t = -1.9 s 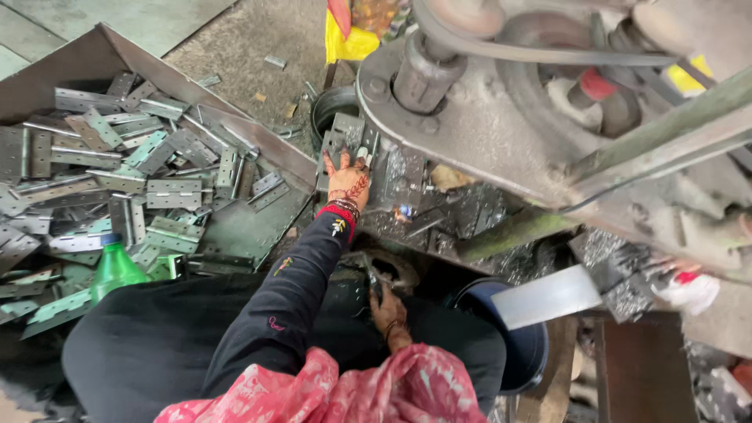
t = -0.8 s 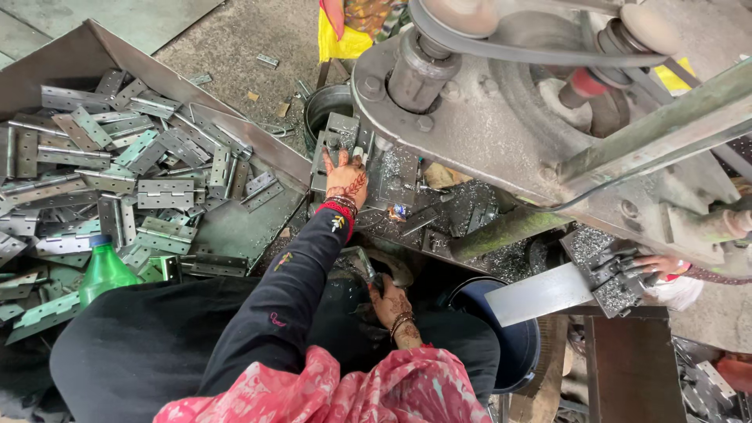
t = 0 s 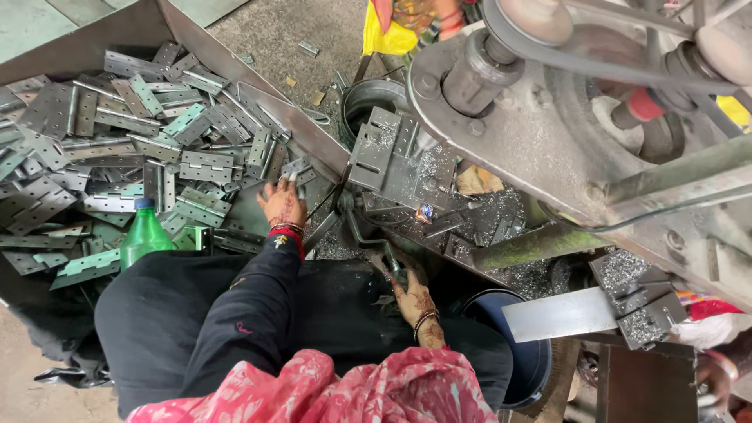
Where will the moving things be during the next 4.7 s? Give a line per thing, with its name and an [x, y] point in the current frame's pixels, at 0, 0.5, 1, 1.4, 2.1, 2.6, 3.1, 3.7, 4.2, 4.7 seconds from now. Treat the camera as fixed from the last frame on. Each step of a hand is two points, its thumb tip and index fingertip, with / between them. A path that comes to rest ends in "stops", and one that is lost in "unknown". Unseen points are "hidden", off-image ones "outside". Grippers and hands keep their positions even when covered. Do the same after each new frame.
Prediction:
bent metal lever handle: [387, 249] [385, 249] [386, 250] [386, 248] [386, 250] [386, 253] [388, 253] [391, 264] stops
grey steel hinge: [298, 174] [292, 180] [273, 207] [279, 206] [295, 161] [397, 167] [405, 161] [408, 162] [412, 160] [409, 154]
left hand: [303, 193]/[294, 174] [299, 214]/[292, 191] [283, 221]/[267, 201] [285, 220]/[265, 191] [291, 175]/[284, 142] [382, 180]/[383, 153] [387, 192]/[391, 176] [396, 190]/[392, 183] [394, 192]/[398, 173] [391, 181]/[396, 170]

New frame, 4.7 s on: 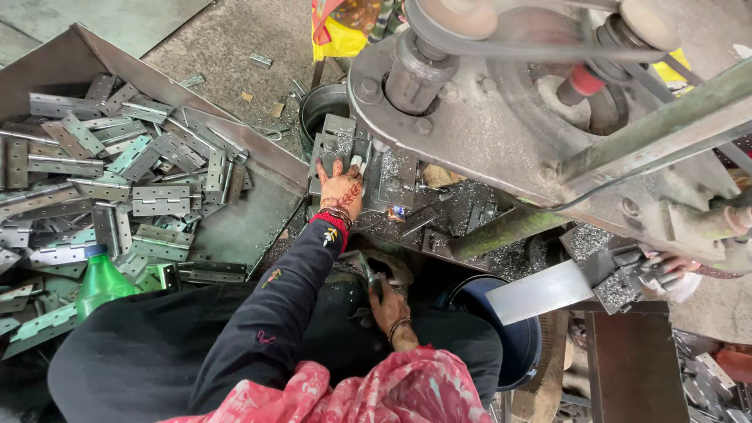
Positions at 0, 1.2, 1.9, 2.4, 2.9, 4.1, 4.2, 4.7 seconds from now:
grey steel hinge: [365, 156] [363, 144] [366, 146] [368, 141] [357, 176] [379, 190] [359, 188] [360, 171]
left hand: [355, 186]/[359, 173] [353, 176]/[358, 164] [355, 180]/[359, 168] [359, 176]/[360, 165] [346, 213]/[348, 203] [348, 186]/[343, 165] [338, 197]/[340, 169] [353, 200]/[356, 184]
right hand: [373, 285]/[383, 270] [368, 288]/[378, 275] [370, 286]/[378, 274] [366, 290]/[378, 276] [372, 283]/[378, 276] [387, 207]/[395, 193] [377, 216]/[379, 197] [369, 288]/[383, 266]

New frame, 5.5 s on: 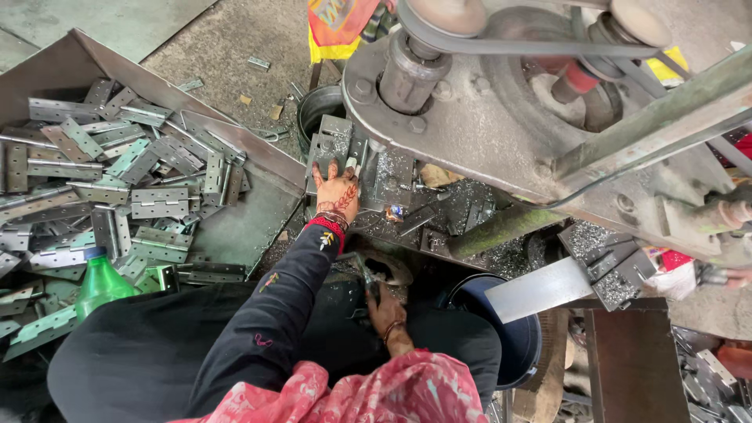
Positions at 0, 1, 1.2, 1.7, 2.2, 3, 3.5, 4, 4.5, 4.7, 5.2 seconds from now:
bent metal lever handle: [364, 268] [373, 261] [369, 260] [366, 264] [355, 252] [361, 250] [361, 248] [364, 255] [364, 265] [368, 263] [360, 266]
grey steel hinge: [361, 161] [371, 152] [367, 146] [363, 151] hidden hidden hidden hidden hidden hidden hidden
greenish steel hinge: [161, 244] [161, 244] [161, 244] [161, 244] [161, 244] [194, 222] [292, 169] [365, 177] [358, 163] [361, 153] [355, 154]
left hand: [352, 187]/[355, 178] [360, 182]/[362, 174] [361, 175]/[362, 165] [350, 187]/[353, 166] [204, 216]/[168, 199] [231, 220]/[222, 211] [299, 191]/[291, 167] [363, 213]/[369, 194] [363, 199]/[367, 187] [360, 194]/[367, 175] [347, 185]/[350, 171]

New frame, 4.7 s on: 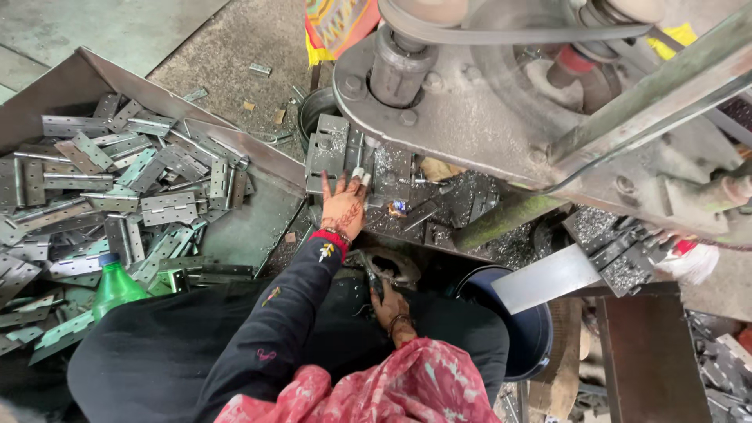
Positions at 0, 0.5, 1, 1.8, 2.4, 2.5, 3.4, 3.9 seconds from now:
greenish steel hinge: [357, 159] [352, 161] [358, 153] [353, 155] [358, 153] [355, 153] [371, 209] [362, 189]
left hand: [359, 199]/[365, 180] [346, 191]/[348, 177] [353, 181]/[354, 169] [346, 179]/[349, 167] [351, 179]/[354, 167] [350, 186]/[351, 176] [346, 216]/[348, 200] [349, 213]/[349, 187]
right hand: [366, 289]/[380, 273] [367, 287]/[381, 271] [371, 289]/[381, 282] [370, 291]/[379, 281] [373, 287]/[382, 278] [373, 288]/[381, 280] [387, 237]/[395, 219] [375, 227]/[373, 212]

